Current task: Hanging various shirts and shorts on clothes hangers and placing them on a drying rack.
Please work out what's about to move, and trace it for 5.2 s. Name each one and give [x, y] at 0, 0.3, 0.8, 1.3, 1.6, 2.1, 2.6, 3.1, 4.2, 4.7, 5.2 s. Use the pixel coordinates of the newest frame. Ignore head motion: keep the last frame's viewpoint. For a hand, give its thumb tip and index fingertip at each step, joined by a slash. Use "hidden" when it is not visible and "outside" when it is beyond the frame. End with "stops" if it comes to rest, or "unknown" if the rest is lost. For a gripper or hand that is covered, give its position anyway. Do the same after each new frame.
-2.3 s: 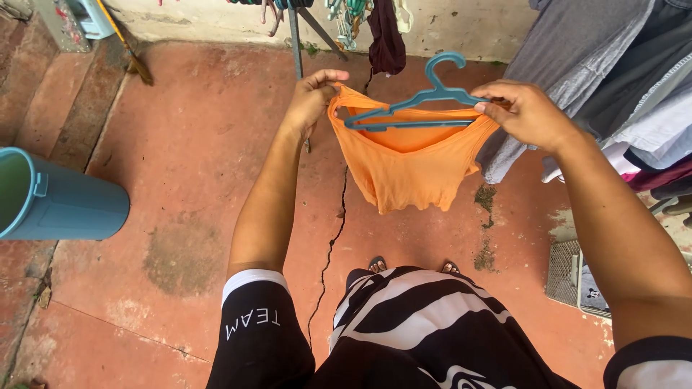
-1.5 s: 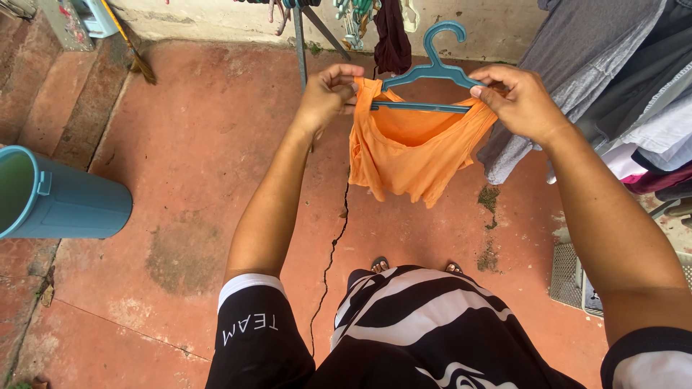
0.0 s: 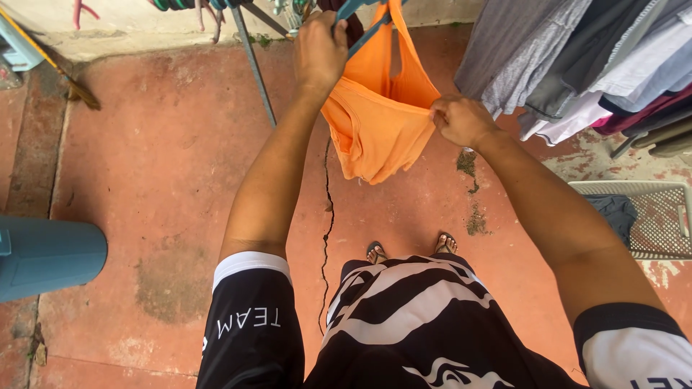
orange tank top: [375, 119] [393, 115] [409, 118] [403, 128] [399, 126] [472, 93] [522, 70] [461, 75] outside outside outside
blue plastic hanger: [360, 16] [357, 14] [368, 12] [410, 28] [427, 38] outside outside outside outside outside outside
left hand: [341, 22]/[341, 26] [332, 20]/[328, 27] [346, 25]/[344, 31] [399, 41]/[394, 55] [431, 20]/[432, 32] outside outside outside outside outside outside
right hand: [432, 119]/[431, 122] [455, 114]/[453, 112] [485, 110]/[483, 110] [461, 117]/[456, 92] [463, 88]/[461, 63] [504, 27]/[500, 14] [532, 12]/[513, 6] outside outside unknown

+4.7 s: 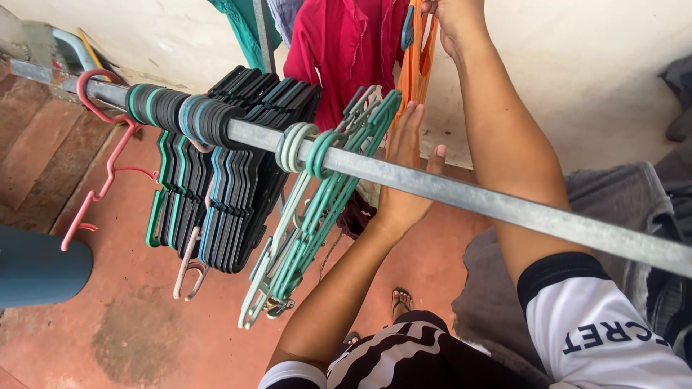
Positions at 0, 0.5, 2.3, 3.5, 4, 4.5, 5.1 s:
orange tank top: [407, 102] [399, 54] [418, 64] [453, 237] hidden hidden hidden
blue plastic hanger: [411, 47] [398, 13] [406, 18] hidden hidden hidden hidden
left hand: [443, 147]/[416, 106] [446, 131]/[420, 90] [457, 139]/[440, 104] outside/[487, 388] outside outside outside

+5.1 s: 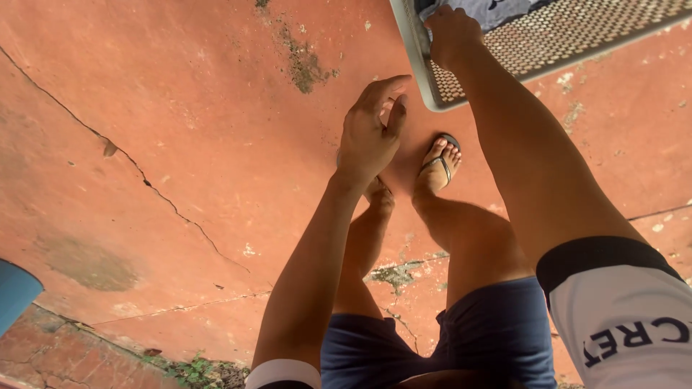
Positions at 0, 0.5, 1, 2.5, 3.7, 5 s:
small light blue shorts: [492, 11] [492, 11] [449, 6] [318, 170] outside outside
left hand: [401, 96]/[404, 76] [385, 99]/[387, 81] [387, 105]/[388, 90] [310, 118]/[329, 116] outside outside
right hand: [437, 46]/[429, 25] [439, 39]/[436, 29] [455, 46]/[457, 45] [313, 365]/[307, 380] outside outside

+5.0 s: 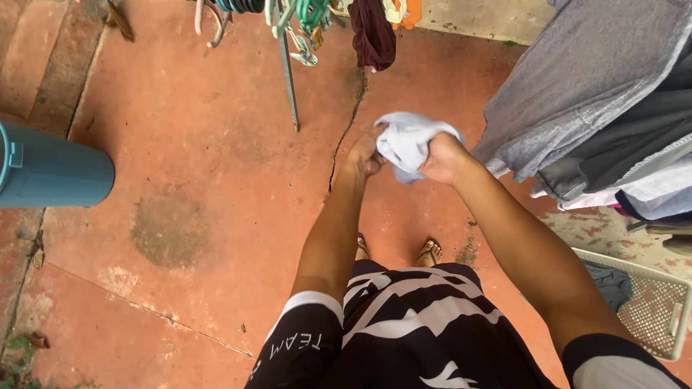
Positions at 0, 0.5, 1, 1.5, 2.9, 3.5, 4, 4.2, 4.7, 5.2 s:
small light blue shorts: [411, 140] [373, 115] [386, 129] [381, 132] [384, 81] [381, 75] [388, 56] [387, 55] [379, 53] [366, 15]
left hand: [384, 123]/[393, 125] [345, 77]/[356, 84] [385, 109]/[398, 100] [377, 102]/[385, 105] [380, 63]/[378, 64] [363, 45]/[365, 45] [358, 28]/[359, 21] [359, 22]/[362, 14] [351, 16]/[355, 11] [339, 70]/[317, 53]
right hand: [417, 126]/[400, 125] [463, 125]/[463, 126] [379, 120]/[372, 116] [390, 107]/[377, 107] outside outside outside outside outside [389, 35]/[382, 29]

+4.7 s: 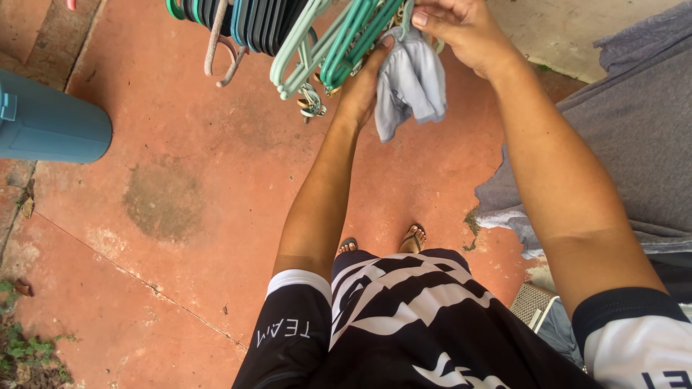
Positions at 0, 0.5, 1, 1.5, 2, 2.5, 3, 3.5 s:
small light blue shorts: [410, 83] [403, 41] [403, 41] [403, 41] hidden hidden hidden hidden
dark gray garment: [558, 330] [558, 330] [558, 330] [558, 330] [558, 330] [558, 330] [533, 309] [602, 312]
left hand: [387, 43]/[393, 35] [364, 90]/[344, 67] [429, 146]/[430, 120] [508, 249]/[524, 232] [562, 332]/[571, 324] [536, 313]/[543, 307] [525, 306]/[534, 300] [545, 311]/[551, 306]
right hand: [417, 21]/[412, 7] [424, 65]/[416, 55] [450, 123]/[443, 116] [524, 241]/[522, 230] [556, 325]/[551, 317] [522, 304]/[521, 302] [498, 308]/[503, 300] [564, 309]/[564, 306]

